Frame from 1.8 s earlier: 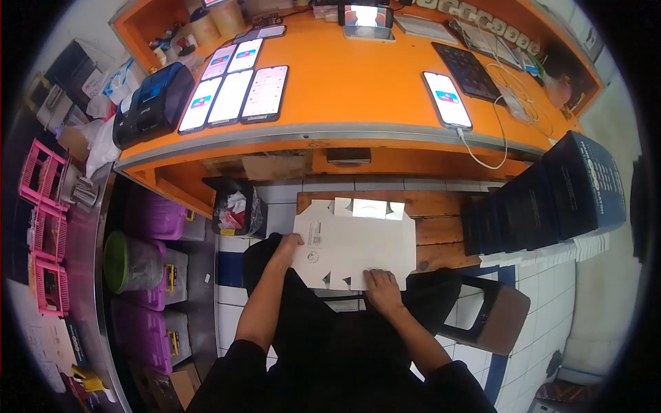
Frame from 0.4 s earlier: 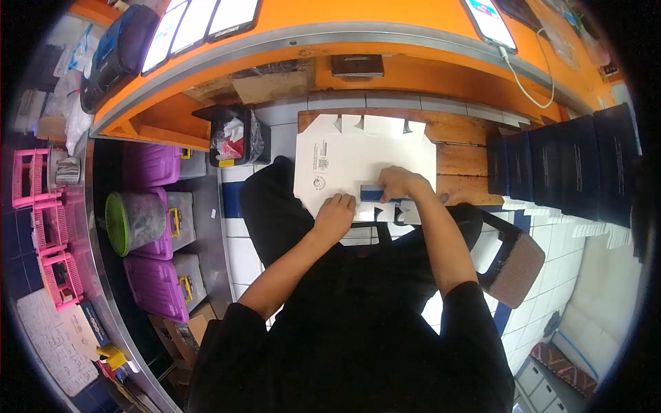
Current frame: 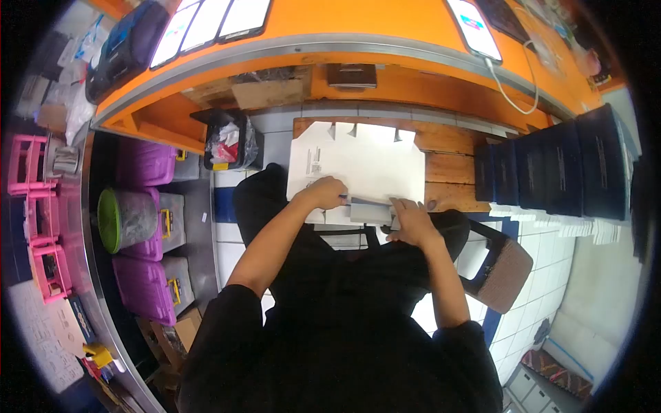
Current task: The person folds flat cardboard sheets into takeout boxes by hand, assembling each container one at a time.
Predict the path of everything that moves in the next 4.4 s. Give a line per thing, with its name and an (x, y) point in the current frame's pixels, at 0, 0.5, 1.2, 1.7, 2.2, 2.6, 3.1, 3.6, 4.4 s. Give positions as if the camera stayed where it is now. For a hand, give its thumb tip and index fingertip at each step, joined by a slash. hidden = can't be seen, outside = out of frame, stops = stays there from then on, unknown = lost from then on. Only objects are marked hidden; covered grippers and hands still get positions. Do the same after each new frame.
stack of flat cardboard box blanks: (356, 172) (357, 174) (356, 173) (354, 175) (354, 176) (355, 178) (353, 191) (359, 196) (359, 198)
left hand: (343, 204)/(339, 198) (335, 205)/(334, 203) (337, 212)/(335, 209) (334, 218)/(337, 208) (295, 168)/(284, 167) (295, 176)/(286, 175) (300, 186)/(303, 178) (303, 202)/(305, 189) (299, 211)/(302, 205)
right hand: (391, 238)/(391, 204) (396, 231)/(398, 208) (393, 217)/(398, 204) (393, 217)/(400, 207) (398, 198)/(408, 183) (397, 184)/(402, 185) (401, 202)/(405, 188) (408, 209)/(413, 198) (417, 209)/(418, 194)

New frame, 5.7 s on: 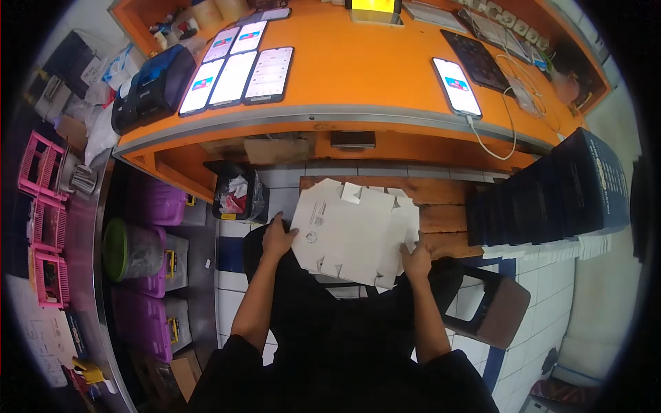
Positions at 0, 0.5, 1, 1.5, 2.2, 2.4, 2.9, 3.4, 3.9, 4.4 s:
navy and white takeout box: hidden (350, 230) (351, 232) (349, 231) (357, 224) (364, 223) (377, 241) (389, 246) (371, 272) (379, 247)
left hand: (298, 233)/(282, 215) (311, 246)/(305, 239) (336, 269)/(335, 265) (339, 270)/(337, 269) (356, 244)/(358, 235) (355, 249)/(360, 238) (379, 293)/(387, 271) (375, 269)/(371, 240) (370, 310)/(358, 226) (344, 263)/(358, 263)
right hand: (400, 246)/(412, 238) (361, 283)/(361, 253) (364, 284)/(362, 262) (376, 253)/(377, 254) (372, 253)/(371, 248) (369, 260)/(368, 252) (417, 223)/(409, 214) (394, 242)/(373, 232) (390, 266)/(375, 258) (360, 302)/(356, 275)

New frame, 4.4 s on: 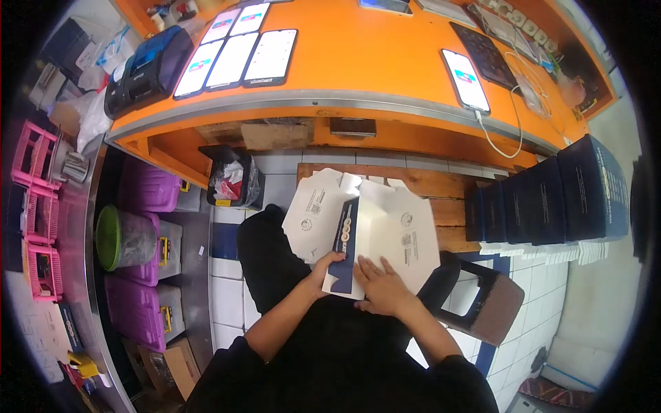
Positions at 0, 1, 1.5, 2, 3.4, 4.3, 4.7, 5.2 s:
navy and white takeout box: (378, 240) (379, 241) (373, 232) (387, 222) (430, 217) (466, 214) stops
left hand: (342, 255)/(356, 255) (347, 272)/(345, 263) (335, 246)/(326, 241) (370, 266)/(364, 262) (371, 274)/(372, 261) (346, 263)/(345, 255) (347, 271)/(347, 263) (337, 259)/(337, 255)
right hand: (358, 296)/(354, 268) (364, 278)/(364, 275) (390, 268)/(393, 263) (391, 264)/(397, 267) (433, 245)/(439, 249) (363, 260)/(372, 239) (354, 280)/(356, 250) (377, 252)/(375, 254)

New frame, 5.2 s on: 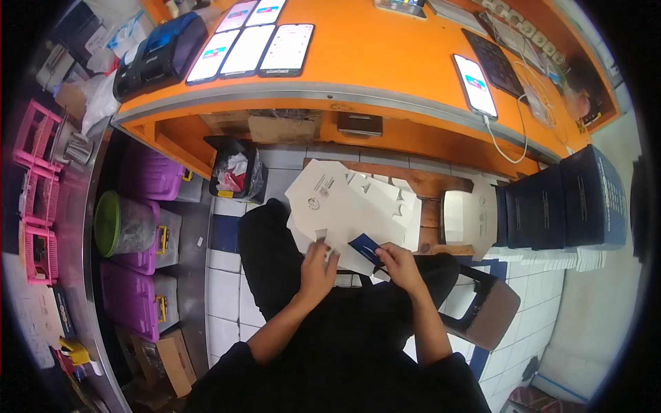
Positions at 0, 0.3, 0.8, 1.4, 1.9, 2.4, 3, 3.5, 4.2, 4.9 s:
navy and white takeout box: (346, 219) (360, 219) (385, 223) (405, 234) (403, 240) (400, 243) (387, 237) (391, 240) (388, 237) (399, 222)
left hand: (341, 254)/(341, 250) (352, 238)/(351, 227) (355, 252)/(369, 247) (377, 273)/(382, 246) (380, 282)/(381, 239) (362, 280)/(365, 236) (335, 273)/(338, 261) (350, 272)/(344, 263) (347, 268)/(343, 260) (370, 271)/(365, 267)
right hand: (380, 249)/(378, 251) (375, 256)/(373, 260) (370, 264)/(369, 254) (411, 230)/(397, 229) (402, 241)/(392, 230) (397, 244)/(385, 230) (371, 275)/(370, 273) (363, 276)/(366, 276) (369, 276)/(371, 275) (393, 270)/(393, 268)

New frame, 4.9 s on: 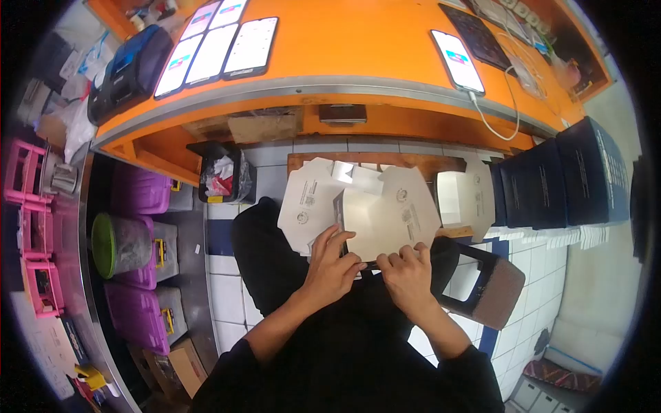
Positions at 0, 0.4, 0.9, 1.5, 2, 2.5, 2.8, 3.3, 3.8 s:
navy and white takeout box: (384, 219) (452, 200) (472, 196) stops
navy and white takeout box: hidden hidden hidden (347, 213) (337, 210) (362, 216) (384, 234) (379, 237) (380, 240)
left hand: (362, 267)/(357, 263) (361, 271)/(362, 254) (365, 272)/(369, 258) (354, 279)/(356, 270) (329, 250)/(322, 234) (342, 256)/(346, 249) (361, 277)/(367, 258) (361, 260)/(359, 235) (368, 285)/(342, 232)
right hand: (387, 264)/(387, 262) (417, 246)/(414, 238) (448, 232)/(451, 218) (355, 258)/(357, 244) (369, 251)/(371, 250) (359, 265)/(357, 254) (382, 231)/(379, 218) (384, 230)/(360, 227) (382, 236)/(372, 222)

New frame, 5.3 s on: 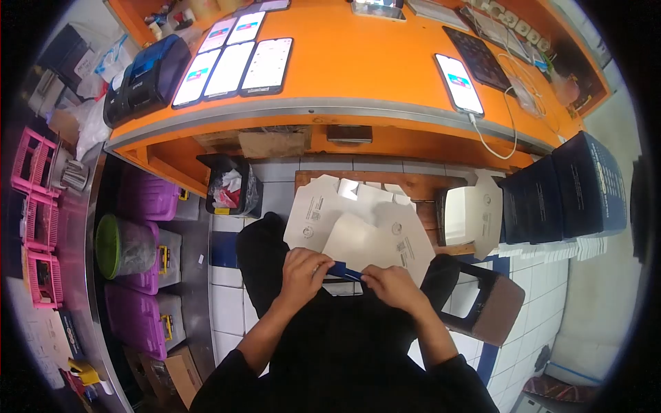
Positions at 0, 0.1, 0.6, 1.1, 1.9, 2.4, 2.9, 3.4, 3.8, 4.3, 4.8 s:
navy and white takeout box: (374, 241) (371, 241) (378, 246) (376, 249) (378, 235) (383, 233) (365, 227) (431, 233) (474, 217) (474, 222) (470, 215)
left hand: (328, 265)/(327, 262) (338, 272)/(335, 265) (335, 272)/(331, 267) (338, 275)/(336, 269) (355, 279)/(352, 275) (364, 283)/(361, 279) (362, 279)/(361, 275) (356, 282)/(355, 273) (361, 281)/(361, 271) (354, 280)/(354, 272) (358, 287)/(359, 280)
right hand: (365, 277)/(364, 275) (360, 278)/(360, 276) (364, 278)/(364, 277) (360, 285)/(361, 281) (383, 278)/(385, 278) (390, 278)/(393, 278) (390, 259)/(394, 243) (443, 262)/(449, 263) (479, 252)/(472, 250) (464, 252)/(463, 248) (469, 249)/(470, 253)

